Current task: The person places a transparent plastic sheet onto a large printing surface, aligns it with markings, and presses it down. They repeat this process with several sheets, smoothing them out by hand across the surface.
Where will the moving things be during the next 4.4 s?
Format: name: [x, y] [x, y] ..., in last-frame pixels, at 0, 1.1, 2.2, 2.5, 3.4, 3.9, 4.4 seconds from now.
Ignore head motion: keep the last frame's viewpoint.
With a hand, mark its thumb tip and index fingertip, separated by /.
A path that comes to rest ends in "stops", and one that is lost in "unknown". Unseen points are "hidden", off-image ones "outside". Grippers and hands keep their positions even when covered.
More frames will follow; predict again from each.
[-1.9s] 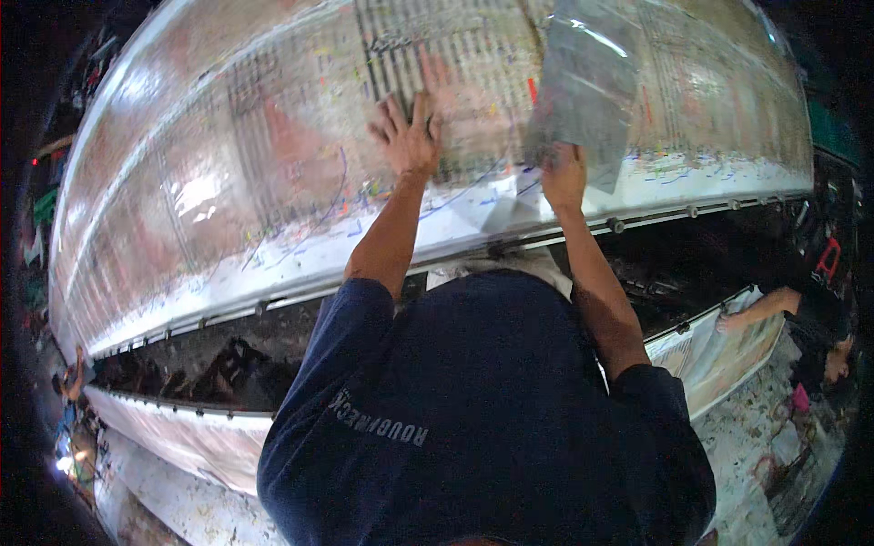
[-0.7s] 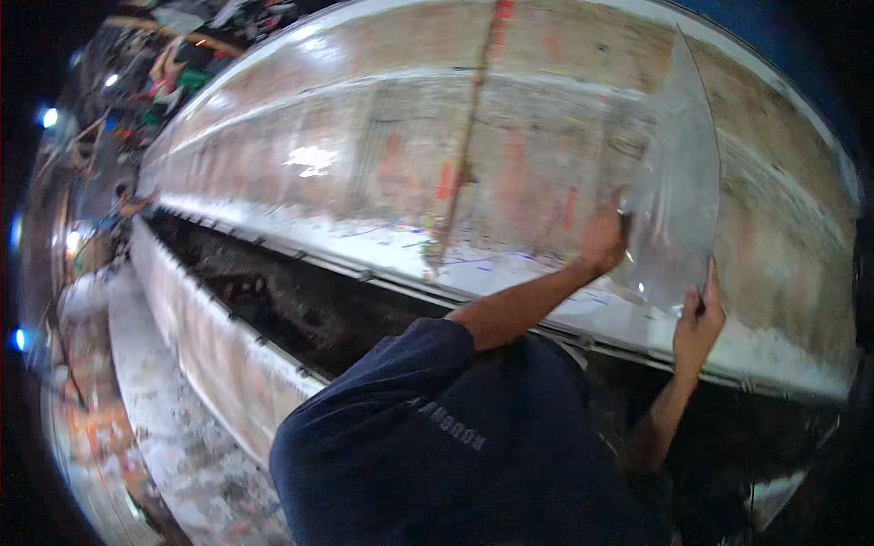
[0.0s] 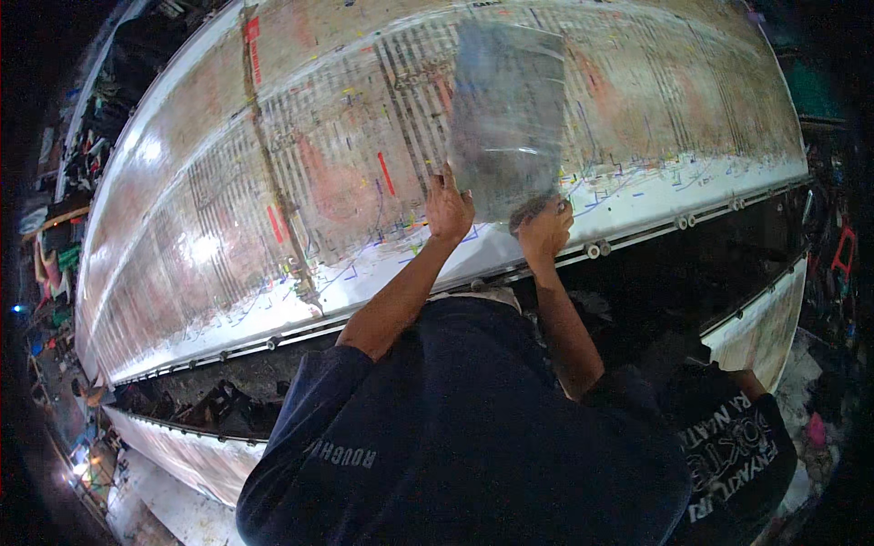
left hand: [466, 195]/[443, 164] [549, 218]/[539, 210] [542, 208]/[534, 205] [543, 205]/[530, 203] [541, 204]/[536, 202] outside unknown
right hand: [532, 217]/[559, 197] [548, 213]/[548, 194] [542, 211]/[546, 196] [544, 211]/[548, 195] [545, 210]/[547, 196] [551, 206]/[553, 197] [540, 195]/[555, 182]

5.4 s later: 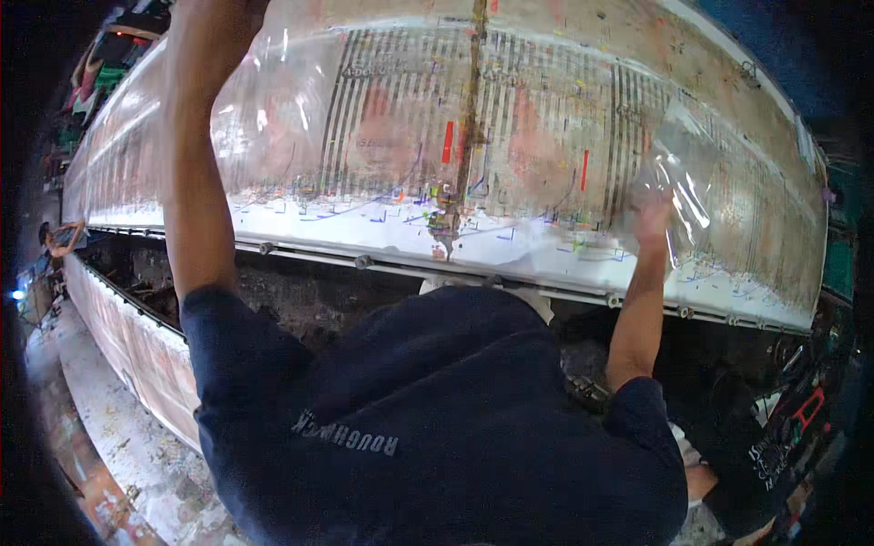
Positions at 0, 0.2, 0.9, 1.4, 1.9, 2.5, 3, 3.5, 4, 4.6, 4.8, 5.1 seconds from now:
stack of translucent grey plastic sheets: [681, 182] [667, 191] [667, 191] [667, 191] [667, 191] [667, 191] [667, 191] [667, 191] [667, 191] [667, 191] [672, 185] [663, 183]
clear plastic sheet: [270, 89] [346, 72] [428, 116] [458, 135] [473, 172] [464, 173] [466, 175] [462, 174] [482, 152] hidden hidden hidden
left hand: outside outside outside [393, 146]/[401, 129] [434, 151]/[429, 149] [407, 179]/[401, 178] [415, 179]/[403, 181] [412, 178]/[401, 179] [468, 158]/[460, 132] [605, 223]/[602, 199] [612, 214]/[601, 187] [590, 179]/[563, 171]
right hand: [669, 183]/[652, 175] [610, 163]/[602, 157] outside [508, 171]/[510, 168] [512, 211]/[513, 210] [505, 214]/[519, 213] [509, 213]/[523, 215] [506, 214]/[520, 215] [529, 222]/[537, 210] [630, 259]/[651, 220] [637, 257]/[653, 221] [640, 241]/[647, 223]

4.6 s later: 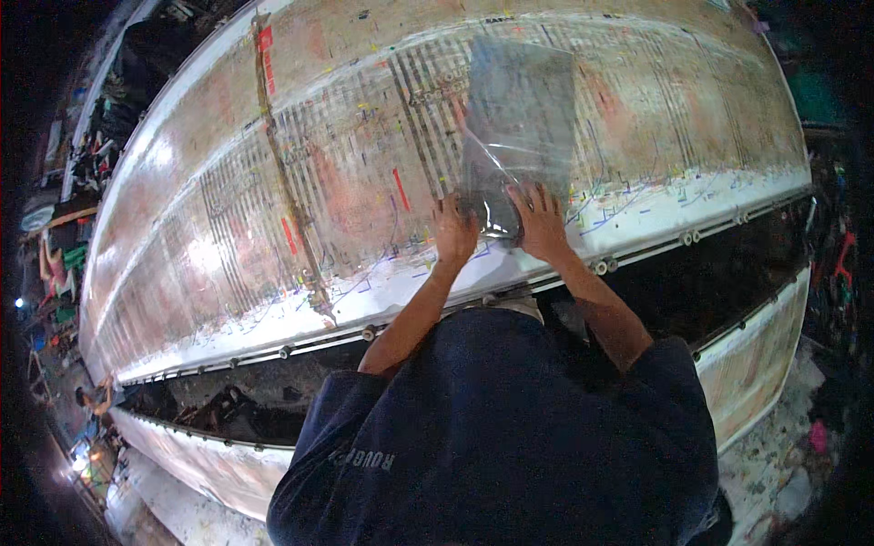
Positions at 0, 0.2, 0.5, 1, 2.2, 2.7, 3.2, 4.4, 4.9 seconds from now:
stack of translucent grey plastic sheets: [519, 136] [524, 134] [517, 135] [519, 131] [502, 153] [502, 153] [502, 153] [526, 141] [513, 136]
clear plastic sheet: hidden hidden [491, 160] [476, 173] [398, 193] [401, 202] [403, 206] [397, 184] [397, 184]
left hand: [471, 215]/[455, 194] [473, 203]/[445, 185] [432, 183]/[400, 192] [421, 206]/[431, 206] [382, 218]/[377, 219] [389, 247]/[378, 251] [390, 247]/[379, 251] [447, 213]/[422, 176] [430, 218]/[407, 183]
right hand: [518, 236]/[514, 187] [523, 231]/[517, 187] [521, 212]/[521, 188] [529, 210]/[541, 176] [456, 201]/[456, 201] [474, 214]/[485, 209] [476, 215]/[487, 210] [548, 205]/[587, 205] [543, 196]/[543, 191]

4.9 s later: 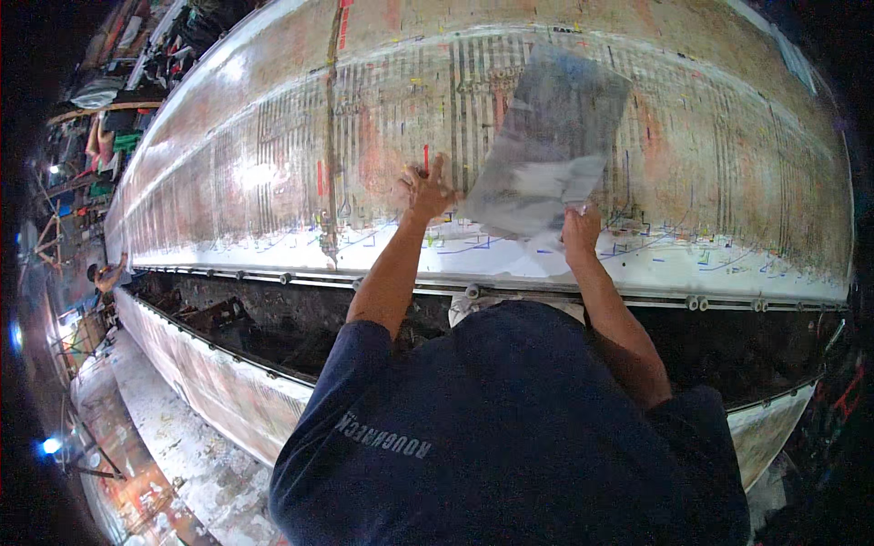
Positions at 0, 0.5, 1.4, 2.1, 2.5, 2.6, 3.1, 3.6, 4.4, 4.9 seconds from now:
stack of translucent grey plastic sheets: [553, 143] [612, 184] [746, 173] [725, 171] [727, 163] [734, 174] [734, 181] stops
clear plastic sheet: hidden hidden hidden hidden hidden [736, 174] [743, 149] [755, 68] [573, 172] [571, 177]
left hand: [458, 197]/[446, 159] [542, 222]/[538, 222] [703, 204]/[700, 163] [698, 215]/[697, 180] [689, 210]/[678, 182] [693, 205]/[674, 180] [712, 140]/[712, 145] unknown
right hand: [570, 212]/[574, 208] [655, 259]/[654, 247] [751, 238]/[758, 227] [722, 245]/[742, 238] [728, 227]/[734, 212] [731, 214]/[737, 195] [783, 161]/[781, 143] unknown

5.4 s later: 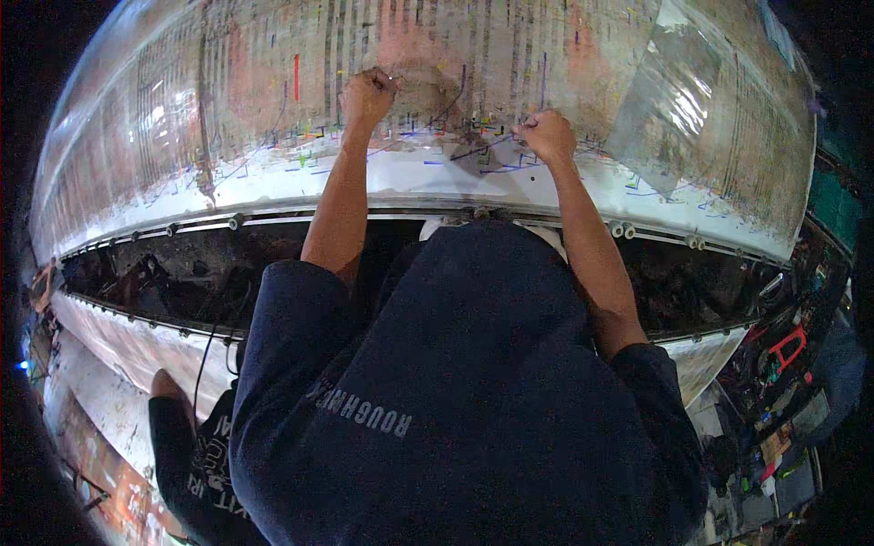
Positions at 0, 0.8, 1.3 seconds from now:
clear plastic sheet: [464, 82] [511, 65] hidden
left hand: [401, 82]/[390, 84] [437, 89]/[435, 67] [582, 118]/[578, 100]
right hand: [513, 131]/[526, 131] [580, 131]/[594, 128] [653, 160]/[670, 174]

